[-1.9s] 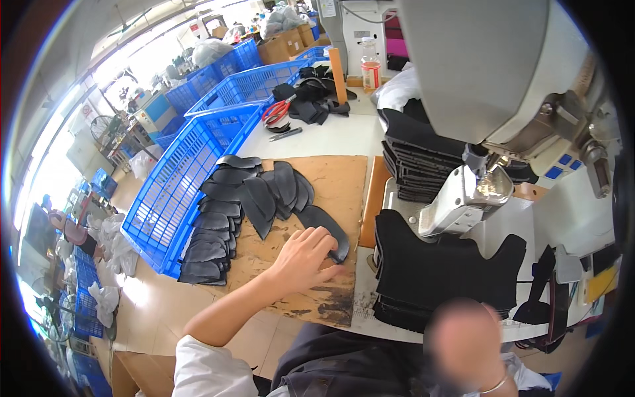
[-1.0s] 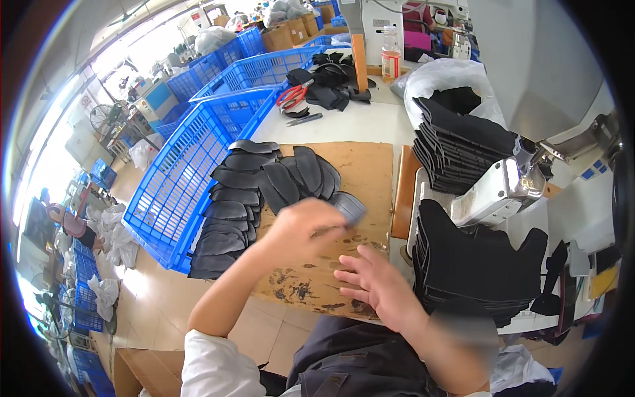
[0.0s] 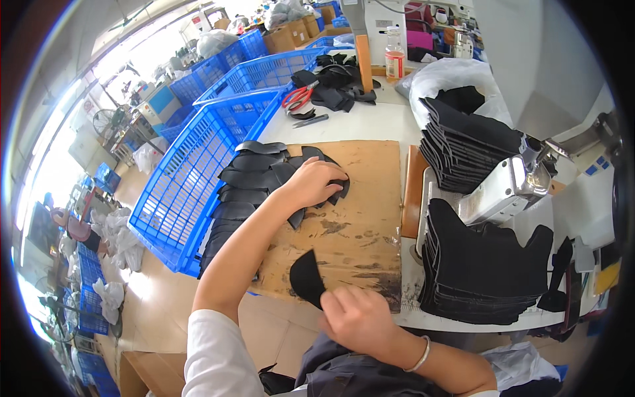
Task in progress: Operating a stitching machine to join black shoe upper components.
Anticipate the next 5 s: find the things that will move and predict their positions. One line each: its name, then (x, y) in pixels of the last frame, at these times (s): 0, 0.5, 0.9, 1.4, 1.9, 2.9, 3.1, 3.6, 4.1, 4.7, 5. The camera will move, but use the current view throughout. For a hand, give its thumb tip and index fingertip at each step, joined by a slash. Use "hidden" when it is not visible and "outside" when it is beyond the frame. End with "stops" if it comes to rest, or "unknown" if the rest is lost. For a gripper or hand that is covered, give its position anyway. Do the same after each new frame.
small curved black reinforcement piece: (308, 279) (388, 299) (400, 330) (411, 331) (419, 340) (542, 345) (537, 348) (431, 346) (491, 310) (500, 276) (499, 279)
small curved black reinforcement piece: hidden hidden (417, 304) (410, 314) (394, 297) (368, 268) (369, 261) stops
left hand: (341, 188)/(344, 181) (359, 271)/(366, 265) (400, 342)/(407, 319) (397, 331)/(395, 332) (403, 334)/(404, 337) (360, 282)/(359, 273) (356, 276)/(354, 263) (426, 359)/(438, 339) (468, 309)/(459, 303) (480, 287)/(458, 269) (479, 287)/(457, 269)
right hand: (336, 304)/(336, 299) (395, 333)/(401, 326) (401, 340)/(413, 330) (388, 349)/(419, 350) (403, 343)/(426, 350) (564, 351)/(577, 332) (561, 354)/(577, 334) (422, 384)/(434, 367) (501, 320)/(511, 302) (502, 297)/(516, 274) (499, 303)/(515, 278)

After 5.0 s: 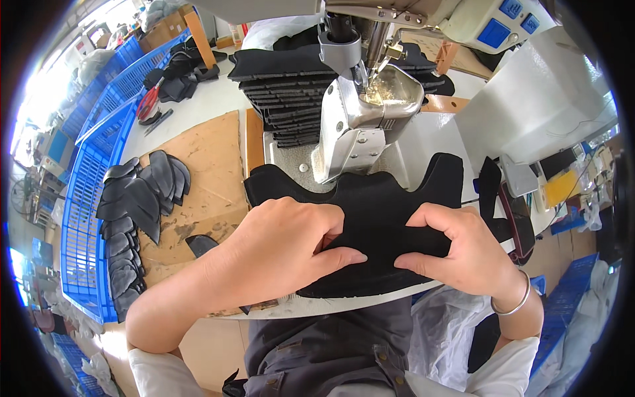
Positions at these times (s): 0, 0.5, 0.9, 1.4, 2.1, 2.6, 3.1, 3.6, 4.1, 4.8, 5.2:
small curved black reinforcement piece: (385, 242) (381, 241) (374, 242) (370, 246) (392, 237) (394, 234) (378, 242) hidden hidden hidden hidden
small curved black reinforcement piece: (204, 247) (204, 247) (204, 247) (204, 247) (204, 247) (204, 247) (204, 247) (204, 247) (204, 247) (239, 334) (378, 256)
black fabric shoe upper: (369, 213) (369, 213) (369, 213) (369, 213) (369, 213) (369, 213) (369, 213) (131, 129) (293, 59) stops
left hand: (356, 261)/(312, 247) (356, 258)/(314, 246) (337, 258)/(303, 251) (332, 267)/(302, 257) (354, 300)/(386, 260) (351, 289)/(390, 258) (352, 288)/(336, 233) (100, 184)/(99, 151) (268, 119)/(250, 100) (233, 358)/(220, 348) (305, 259)/(258, 238)
right hand: (399, 270)/(414, 232) (395, 270)/(410, 230) (397, 268)/(414, 227) (393, 270)/(413, 229) (429, 239)/(446, 238) (430, 239)/(446, 235) (415, 261)/(421, 220) (448, 270)/(457, 249) (400, 294)/(395, 296) (307, 349)/(292, 332) (408, 279)/(408, 246)

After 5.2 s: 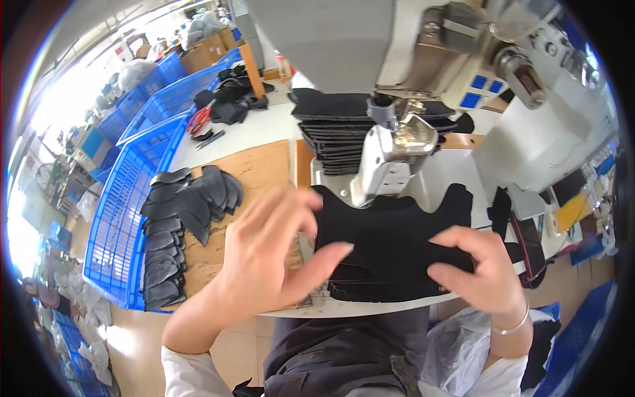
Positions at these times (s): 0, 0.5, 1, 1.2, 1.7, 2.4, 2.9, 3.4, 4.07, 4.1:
small curved black reinforcement piece: (402, 256) (406, 245) (406, 246) (405, 246) (395, 248) (402, 244) (411, 248) (413, 252) (423, 255) (423, 255)
left hand: (350, 252)/(319, 232) (395, 258)/(364, 245) (393, 263)/(364, 244) (391, 263)/(365, 245) (365, 254)/(340, 245) (374, 293)/(387, 251) (369, 305)/(397, 270) (418, 288)/(438, 242) (418, 289)/(433, 240) (418, 289)/(431, 239)
right hand: (425, 278)/(425, 251) (411, 263)/(418, 246) (412, 264)/(421, 244) (410, 264)/(421, 244) (406, 270)/(424, 243) (405, 269)/(435, 242) (441, 254)/(452, 254) (455, 249)/(458, 243) (455, 258)/(459, 249) (453, 259)/(459, 250)

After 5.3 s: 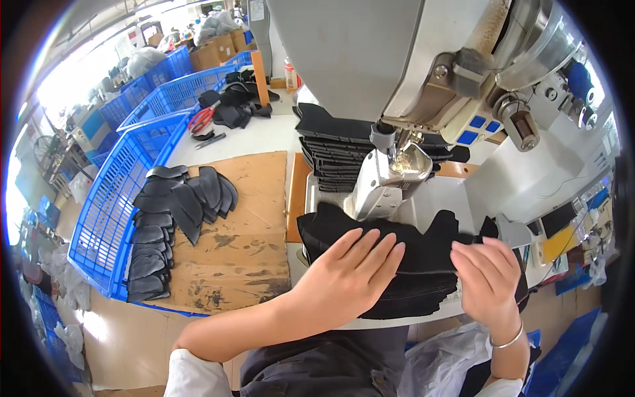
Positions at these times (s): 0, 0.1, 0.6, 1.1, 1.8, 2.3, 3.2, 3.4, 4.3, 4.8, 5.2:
black fabric shoe upper: (392, 246) (391, 254) (331, 121) (344, 120) stops
fanned bunch of curved black pieces: (201, 198) (201, 198) (206, 197) (210, 195) (189, 166) (243, 202) (244, 198) (240, 203) stops
small curved black reinforcement piece: hidden hidden hidden hidden hidden hidden hidden (271, 198) (303, 317) (368, 342) (345, 342)
small curved black reinforcement piece: hidden hidden hidden hidden hidden hidden hidden hidden (244, 258) (226, 270) (226, 270)
left hand: (382, 283)/(394, 241) (351, 281)/(373, 244) (278, 118)/(278, 113) (216, 211)/(205, 196) (185, 176)/(185, 175) (218, 196)/(218, 187) (226, 196)/(220, 196) (262, 231)/(255, 227) (240, 273)/(234, 241) (240, 296)/(251, 272) (314, 311)/(335, 283)
right hand: (457, 270)/(456, 259) (456, 280)/(458, 270) (422, 302)/(418, 290) (366, 359)/(355, 352) (284, 325)/(273, 309) (285, 328)/(272, 309) (316, 356)/(300, 338) (327, 351)/(314, 328) (311, 340)/(297, 334) (370, 341)/(382, 337) (411, 392)/(387, 342)

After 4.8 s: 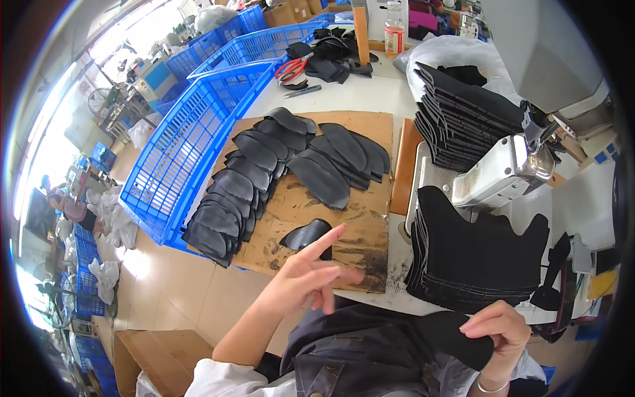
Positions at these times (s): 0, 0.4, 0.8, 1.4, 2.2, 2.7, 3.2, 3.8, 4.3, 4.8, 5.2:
black fabric shoe upper: (478, 250) (478, 250) (478, 250) (478, 250) (478, 250) (478, 250) (478, 250) (478, 250) (478, 250) (478, 250) (497, 250)
small curved black reinforcement piece: (454, 337) (453, 336) (496, 269) (494, 266) (491, 268) (488, 268) (482, 266) (491, 266) (491, 268) (491, 272) hidden
left hand: (329, 265)/(344, 240) (437, 300)/(453, 270) (488, 272)/(467, 258) (476, 280)/(453, 259) (472, 280)/(454, 259) (457, 277)/(437, 262) (445, 282)/(434, 262) (453, 304)/(487, 286) (456, 303)/(488, 286) (456, 311)/(480, 255) (468, 280)/(484, 231)
right hand: (456, 336)/(469, 335) (492, 396)/(494, 342) (499, 286)/(499, 253) (492, 282)/(495, 253) (490, 286)/(495, 256) (489, 290)/(496, 256) (488, 289)/(498, 255) (513, 275)/(524, 279) (510, 280)/(524, 278) (495, 297)/(510, 257) (518, 279)/(528, 261)

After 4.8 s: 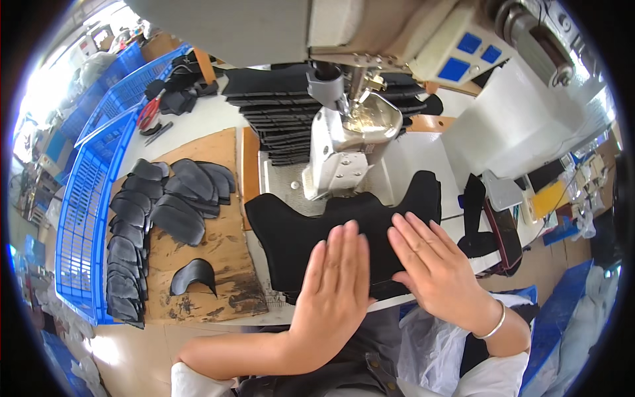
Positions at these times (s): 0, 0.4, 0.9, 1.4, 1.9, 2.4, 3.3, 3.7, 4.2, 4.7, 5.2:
black fabric shoe upper: (347, 236) (362, 237) (185, 57) (311, 86) (290, 84) stops
small curved black reinforcement piece: (193, 275) (193, 275) (193, 275) (193, 275) (177, 256) (365, 260) (367, 255) (360, 255) (361, 257) (370, 252) (372, 253)
left hand: (359, 304)/(352, 245) (339, 280)/(330, 228) (156, 81)/(162, 69) (294, 130)/(296, 98) (180, 263)/(172, 256) (338, 266)/(319, 255) (349, 272)/(323, 253) (334, 268)/(306, 256) (324, 270)/(307, 258) (360, 318)/(367, 278) (348, 304)/(365, 279)
right hand: (396, 278)/(394, 234) (407, 258)/(413, 235) (399, 284)/(394, 271) (391, 305)/(385, 296) (330, 345)/(321, 335) (380, 278)/(387, 257) (377, 273)/(386, 244) (372, 278)/(386, 242) (373, 279)/(390, 243) (382, 270)/(394, 240) (412, 256)/(424, 253)

